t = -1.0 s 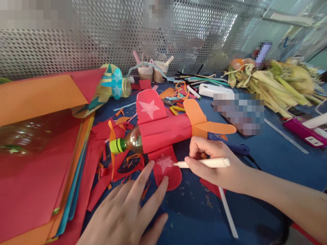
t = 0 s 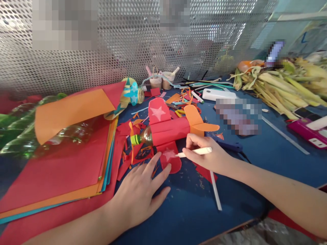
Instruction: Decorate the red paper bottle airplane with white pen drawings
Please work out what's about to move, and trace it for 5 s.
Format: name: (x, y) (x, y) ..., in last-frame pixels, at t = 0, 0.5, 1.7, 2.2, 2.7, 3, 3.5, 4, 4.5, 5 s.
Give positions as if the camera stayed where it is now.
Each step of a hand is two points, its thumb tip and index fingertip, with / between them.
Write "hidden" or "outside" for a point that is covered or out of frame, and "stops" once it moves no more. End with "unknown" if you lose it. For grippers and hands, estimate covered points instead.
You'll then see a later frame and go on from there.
red paper bottle airplane: (170, 131) (170, 131) (168, 131) (168, 132) (162, 132) (157, 133) (158, 133) (157, 133) (152, 125) (152, 125)
white pen: (195, 152) (197, 152) (273, 121) (218, 118) (219, 124) (213, 126) (211, 124) (221, 122) (211, 123) (207, 123)
left hand: (166, 184)/(169, 167) (166, 185)/(170, 167) (139, 142)/(140, 124) (143, 146)/(142, 129) (138, 142)/(137, 126) (134, 142)/(134, 125) (135, 146)/(134, 126) (137, 147)/(133, 127) (130, 145)/(132, 132) (132, 143)/(132, 132)
right hand: (183, 150)/(193, 153) (184, 151)/(194, 153) (213, 129)/(212, 125) (209, 114)/(204, 116) (212, 121)/(204, 122) (207, 122)/(200, 125) (202, 122)/(198, 123) (213, 118)/(208, 119) (201, 121)/(195, 121) (193, 128)/(194, 121)

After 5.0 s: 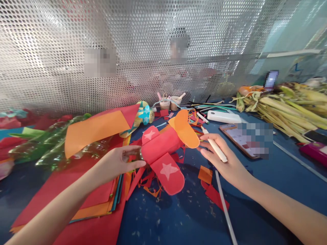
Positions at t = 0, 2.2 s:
white pen: (214, 145) (193, 131)
left hand: (146, 160)/(144, 149) (140, 160)/(142, 141)
right hand: (201, 149)/(202, 142) (187, 145)/(180, 132)

